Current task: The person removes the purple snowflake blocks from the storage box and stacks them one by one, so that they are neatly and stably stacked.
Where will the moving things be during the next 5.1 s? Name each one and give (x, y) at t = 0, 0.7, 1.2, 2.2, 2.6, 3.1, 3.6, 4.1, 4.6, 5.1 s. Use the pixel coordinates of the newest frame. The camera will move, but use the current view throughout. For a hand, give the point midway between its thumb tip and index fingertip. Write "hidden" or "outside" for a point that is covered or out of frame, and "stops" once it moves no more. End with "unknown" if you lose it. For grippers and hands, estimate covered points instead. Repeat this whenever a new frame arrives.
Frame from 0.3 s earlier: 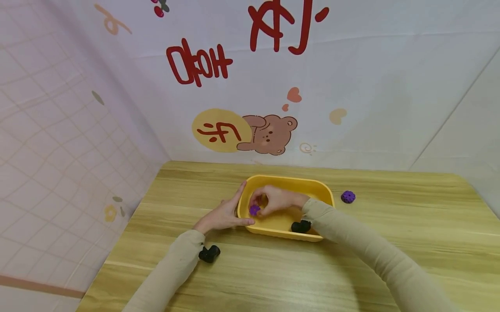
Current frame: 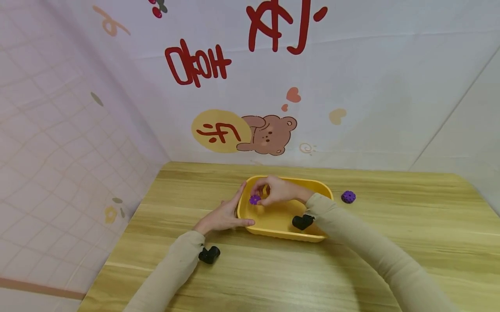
purple snowflake block: (255, 199) (264, 183) (276, 179) (315, 179) (331, 180) (344, 184) (351, 190) (350, 192) stops
right hand: (256, 202) (265, 185) (277, 182) (315, 181) (332, 183) (346, 186) (353, 191) (352, 194) stops

